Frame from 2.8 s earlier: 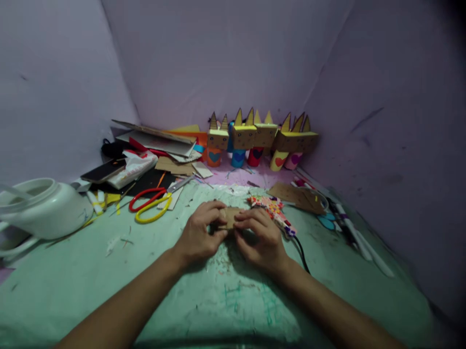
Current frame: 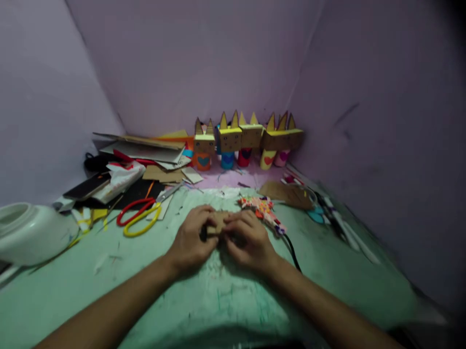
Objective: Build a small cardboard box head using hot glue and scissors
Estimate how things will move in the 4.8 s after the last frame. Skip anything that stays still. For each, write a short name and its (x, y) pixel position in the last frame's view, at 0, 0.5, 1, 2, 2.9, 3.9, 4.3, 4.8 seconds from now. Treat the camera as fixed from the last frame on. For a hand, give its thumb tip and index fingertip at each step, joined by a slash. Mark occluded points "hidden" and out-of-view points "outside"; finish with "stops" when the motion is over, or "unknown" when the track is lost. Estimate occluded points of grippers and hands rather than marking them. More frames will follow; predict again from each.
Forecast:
left hand: (213, 235)/(215, 229) (216, 237)/(217, 231) (215, 238)/(216, 234) (215, 236)/(216, 233) (217, 238)/(216, 210) (219, 237)/(219, 208) (220, 239)/(228, 225) (216, 238)/(225, 225)
right hand: (229, 235)/(224, 235) (229, 236)/(226, 237) (229, 237)/(227, 238) (230, 235)/(226, 237) (229, 237)/(227, 234) (225, 236)/(222, 219) stops

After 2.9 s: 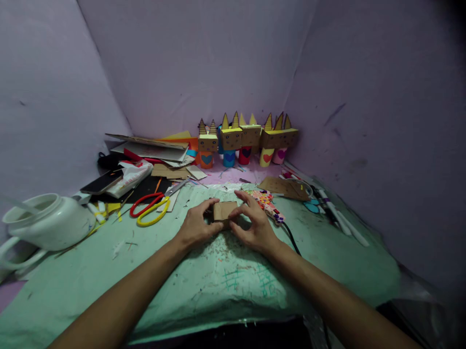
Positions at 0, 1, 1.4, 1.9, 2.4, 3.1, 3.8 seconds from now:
left hand: (223, 224)/(220, 201) (224, 224)/(223, 198) (225, 224)/(232, 212) (221, 224)/(229, 212) stops
right hand: (233, 223)/(231, 219) (229, 222)/(227, 207) (230, 222)/(225, 207) (230, 222)/(225, 206) (229, 222)/(226, 206) (232, 220)/(229, 218) (233, 220)/(229, 220)

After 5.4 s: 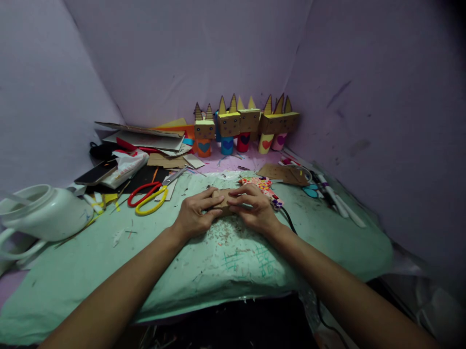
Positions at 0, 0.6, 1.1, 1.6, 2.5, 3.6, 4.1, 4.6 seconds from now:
left hand: (219, 210)/(226, 197) (218, 210)/(224, 197) (218, 210)/(225, 197) (218, 210)/(224, 197) (219, 211)/(227, 198) (222, 209)/(228, 201) (223, 210)/(229, 196) (219, 207)/(219, 189)
right hand: (231, 204)/(228, 207) (231, 204)/(229, 206) (231, 204)/(229, 206) (231, 204)/(229, 206) (231, 204)/(230, 206) (231, 207)/(231, 208) (231, 207)/(232, 207) (229, 209)/(234, 185)

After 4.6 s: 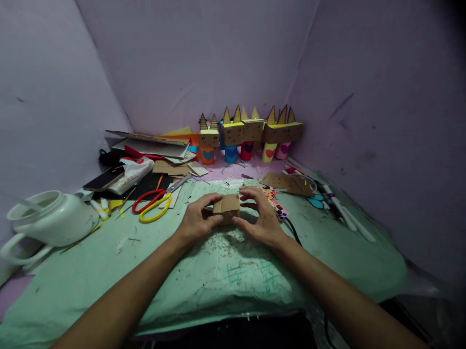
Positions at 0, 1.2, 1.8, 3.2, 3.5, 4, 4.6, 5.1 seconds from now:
small brown cardboard box: (227, 207) (239, 207) (228, 212) (224, 219) (224, 220) (233, 208) (228, 214) (228, 217)
left hand: (223, 216)/(223, 198) (223, 214)/(220, 190) (233, 229)/(229, 209) (229, 225)/(228, 206) (231, 228)/(227, 202) (225, 218)/(220, 194) (224, 224)/(222, 225) (226, 226)/(224, 229)
right hand: (233, 219)/(238, 195) (243, 214)/(252, 176) (231, 226)/(241, 190) (229, 235)/(235, 198) (230, 238)/(236, 198) (242, 210)/(246, 200) (232, 222)/(235, 220) (237, 226)/(234, 227)

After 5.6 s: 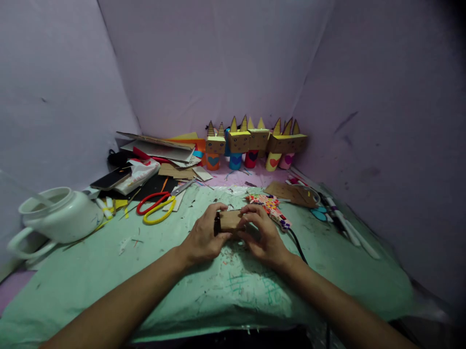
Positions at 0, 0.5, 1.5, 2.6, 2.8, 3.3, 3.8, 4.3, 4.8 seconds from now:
small brown cardboard box: (229, 222) (231, 223) (238, 223) (240, 218) (237, 221) (236, 223) (238, 225) (238, 225) (233, 218)
left hand: (228, 236)/(228, 211) (234, 231)/(231, 213) (234, 239)/(232, 204) (233, 230)/(230, 202) (236, 231)/(228, 206) (230, 230)/(229, 210) (230, 225)/(230, 223) (231, 229)/(232, 226) (234, 227)/(225, 205)
right hand: (243, 232)/(240, 228) (236, 234)/(239, 221) (235, 236)/(246, 199) (237, 233)/(238, 202) (238, 235)/(234, 205) (239, 237)/(233, 207) (239, 236)/(234, 209) (239, 234)/(236, 210) (244, 223)/(239, 202)

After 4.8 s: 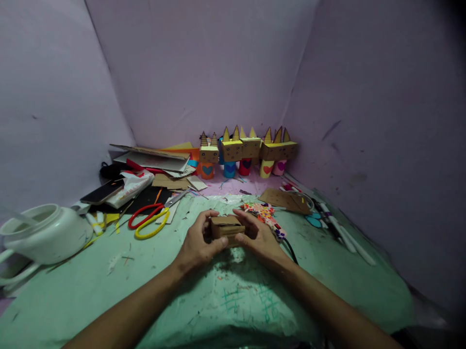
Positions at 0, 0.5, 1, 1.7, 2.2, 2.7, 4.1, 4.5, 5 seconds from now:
small brown cardboard box: (227, 230) (221, 230) (225, 230) (212, 221) (208, 218) stops
colorful patterned hot glue gun: (263, 214) (263, 214) (263, 214) (258, 208) (257, 214) (245, 226) (246, 227) (248, 226) (250, 224)
left hand: (228, 240)/(218, 216) (219, 244)/(216, 215) (229, 244)/(222, 220) (214, 225)/(204, 208) stops
right hand: (237, 235)/(233, 212) (228, 248)/(225, 213) (233, 239)/(228, 215) (257, 221)/(264, 226) (256, 233)/(253, 237) (245, 245)/(236, 233) (246, 246)/(244, 245) (245, 243)/(246, 240) (248, 242)/(250, 242)

